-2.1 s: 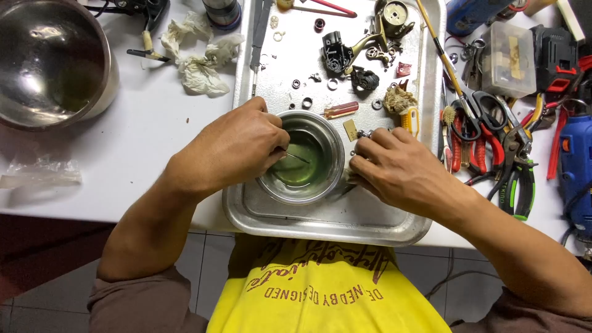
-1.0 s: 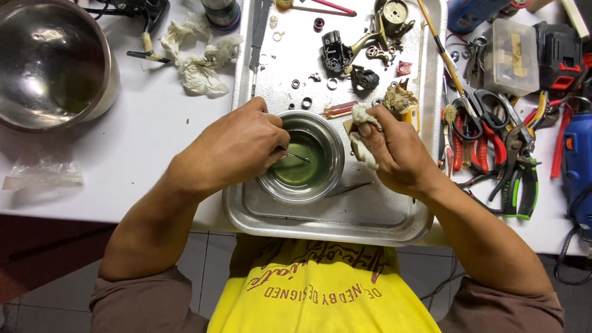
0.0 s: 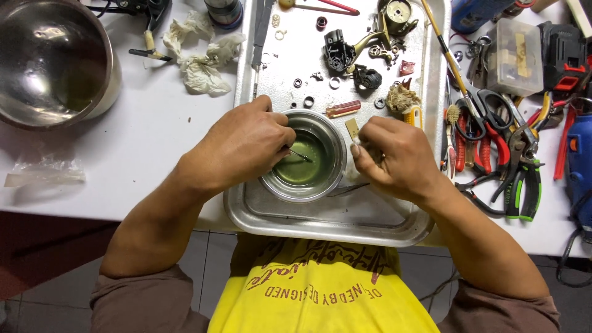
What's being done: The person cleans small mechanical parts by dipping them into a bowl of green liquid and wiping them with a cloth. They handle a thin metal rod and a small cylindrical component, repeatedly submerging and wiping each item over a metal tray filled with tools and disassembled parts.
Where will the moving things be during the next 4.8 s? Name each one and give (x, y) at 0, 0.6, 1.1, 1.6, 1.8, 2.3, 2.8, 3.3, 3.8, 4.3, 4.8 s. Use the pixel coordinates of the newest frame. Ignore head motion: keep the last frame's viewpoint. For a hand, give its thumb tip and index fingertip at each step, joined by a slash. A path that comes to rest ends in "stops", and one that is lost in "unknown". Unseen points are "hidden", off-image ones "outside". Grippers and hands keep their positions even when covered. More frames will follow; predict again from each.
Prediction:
thin metal rod: (296, 154) (294, 154) (296, 151) (297, 148) (297, 146) (298, 142) (291, 138) (300, 134) (301, 126) (329, 144) (331, 140)
stained white wiping cloth: (355, 166) (354, 163) (354, 163) (354, 163) (354, 163) (354, 163) (354, 163) (354, 163) (354, 163) (391, 145) (361, 172)
left hand: (287, 152)/(285, 147) (279, 142)/(284, 140) (304, 157)/(288, 144) (307, 148)/(297, 126) (306, 139)/(288, 127) (302, 132)/(272, 125) (294, 125)/(268, 117) (301, 133)/(275, 127) (292, 104)/(260, 117) (320, 128)/(311, 129) (329, 133)/(321, 133)
right hand: (357, 148)/(366, 151) (328, 153)/(321, 144) (302, 164)/(295, 149) (307, 149)/(305, 142) (301, 150)/(307, 153) (309, 163)/(309, 154) (305, 162)/(310, 160) (300, 148)/(309, 146) (370, 150)/(370, 120) (387, 144)/(389, 127) (362, 172)/(350, 152)

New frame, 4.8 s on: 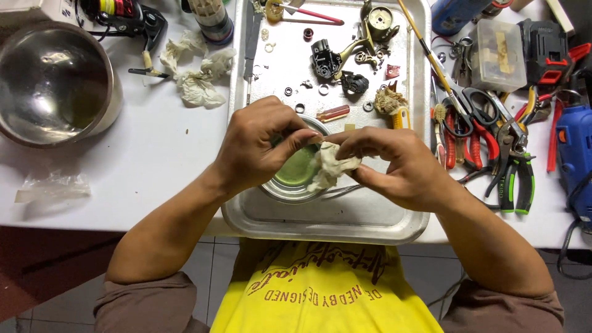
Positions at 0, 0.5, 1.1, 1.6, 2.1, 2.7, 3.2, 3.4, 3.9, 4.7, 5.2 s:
thin metal rod: (319, 143) (312, 143) (302, 143) (313, 143) (320, 143) (327, 143) (327, 134) (333, 124) (325, 99) (334, 150) (330, 168)
stained white wiping cloth: (331, 166) (316, 163) (304, 168) (359, 128) (325, 143) (344, 119) (359, 105) (389, 82) (379, 184) (368, 200) (368, 200)
left hand: (316, 137)/(310, 137) (322, 145)/(303, 145) (293, 134)/(289, 141) (298, 131)/(279, 139) (311, 144)/(302, 141) (320, 150)/(324, 146) (320, 143)/(321, 152) (318, 146)/(323, 141) (307, 132)/(311, 145) (316, 142)/(321, 144) (330, 157)/(333, 158)
right hand: (351, 172)/(338, 154) (319, 158)/(322, 144) (320, 164)/(316, 157) (383, 126)/(378, 114) (313, 155)/(316, 145) (351, 124)/(350, 110) (362, 104)/(366, 94) (405, 85)/(398, 75) (374, 181)/(368, 165) (346, 171)/(354, 189) (327, 198)/(350, 221)

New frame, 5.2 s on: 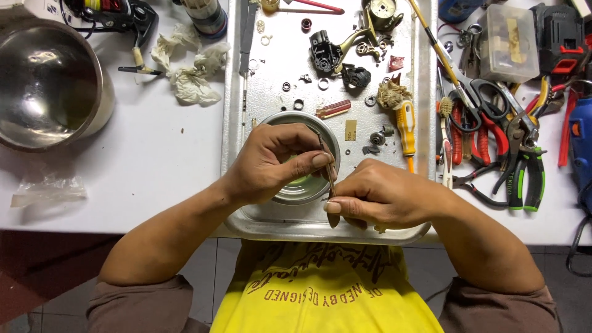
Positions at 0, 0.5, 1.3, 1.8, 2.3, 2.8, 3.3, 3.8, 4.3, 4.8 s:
thin metal rod: (329, 171) (330, 177) (329, 182) (313, 146) (308, 126) (327, 151) (332, 170) (323, 154) (313, 138) (303, 120)
stained white wiping cloth: (377, 227) (377, 227) (377, 227) (377, 227) (377, 227) (377, 227) (372, 177) (321, 136) (326, 140) (376, 158)
left hand: (329, 160)/(333, 161) (331, 164)/(327, 168) (332, 168)/(329, 171) (316, 138)/(324, 136) (309, 128)/(310, 134) (331, 160)/(331, 151) (341, 180)/(338, 166) (319, 144)/(327, 137) (315, 143)/(320, 133) (292, 125)/(300, 112)
right hand: (327, 202)/(352, 226) (326, 212)/(357, 239) (321, 211)/(354, 240) (375, 142)/(372, 131) (379, 136)/(378, 118) (379, 207)/(390, 186) (389, 190)/(387, 179) (333, 155)/(324, 130) (329, 149)/(321, 122) (375, 164)/(378, 155)

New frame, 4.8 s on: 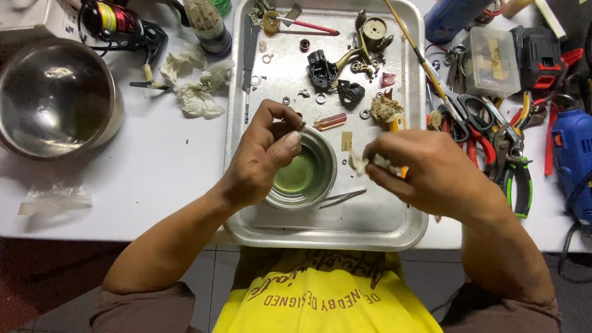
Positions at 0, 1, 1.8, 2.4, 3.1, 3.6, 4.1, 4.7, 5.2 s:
thin metal rod: (300, 130) (326, 162) (333, 127) (330, 139) (328, 146) (331, 142) (330, 148) stops
stained white wiping cloth: (368, 164) (373, 224) stops
left hand: (290, 134)/(297, 122) (323, 163)/(330, 160) (305, 134)/(307, 126) (315, 146)/(318, 138) (319, 152)/(322, 141) (318, 151)/(319, 147) (320, 151)/(325, 147) (318, 149)/(318, 145) (319, 149)/(311, 147)
right hand: (368, 171)/(371, 162) (340, 154)/(334, 157) (370, 120)/(362, 132) (351, 130)/(351, 141) (340, 137)/(341, 137) (348, 132)/(347, 143) (338, 141)/(339, 143) stops

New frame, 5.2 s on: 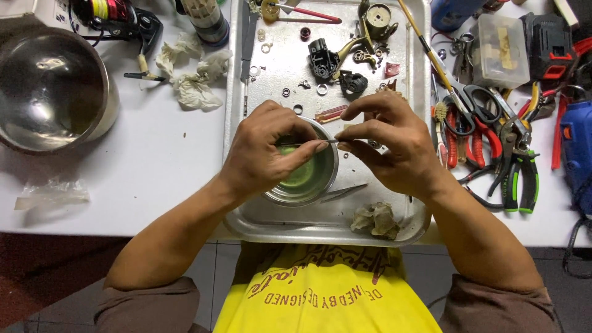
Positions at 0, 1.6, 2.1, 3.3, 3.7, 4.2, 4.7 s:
thin metal rod: (331, 141) (315, 114) (329, 141) (333, 151) (330, 133) (280, 92) (286, 95)
left hand: (320, 143)/(313, 140) (303, 122)/(302, 118) (315, 143)/(319, 136) (329, 155)/(332, 147) (315, 140)/(317, 134) (280, 99)/(280, 94) (281, 102)/(281, 103)
right hand: (341, 135)/(339, 134) (491, 308)/(476, 225) (343, 139)/(343, 142) (342, 146)/(344, 153) (353, 129)/(353, 129) (388, 93)/(384, 98) (365, 107)/(365, 101)

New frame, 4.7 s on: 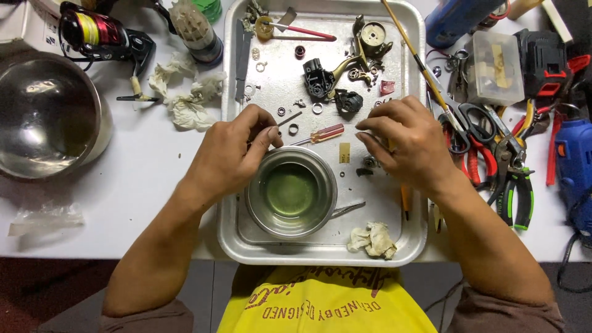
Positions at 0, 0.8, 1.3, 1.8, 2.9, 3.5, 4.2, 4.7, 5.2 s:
thin metal rod: (281, 123) (247, 100) (230, 88) (276, 122) (302, 156) (292, 154) (303, 157) stops
small brass cylindrical pinion gear: hidden (250, 154) (250, 157) (306, 115) (319, 157) (320, 157) (320, 162) (328, 157) (325, 159)
left hand: (277, 131)/(276, 130) (244, 107)/(241, 106) (223, 94)/(221, 94) (260, 129)/(260, 126) (299, 158)/(303, 152) (300, 164)/(295, 142) (294, 157)/(299, 162) (292, 155)/(296, 162) (297, 159)/(300, 162)
right hand: (361, 131)/(361, 125) (321, 141)/(319, 137) (251, 146)/(253, 148) (320, 120)/(315, 109) (335, 152)/(329, 147) (336, 154)/(330, 153) (331, 159)/(327, 157) (341, 152)/(337, 151) (339, 156)/(335, 153)

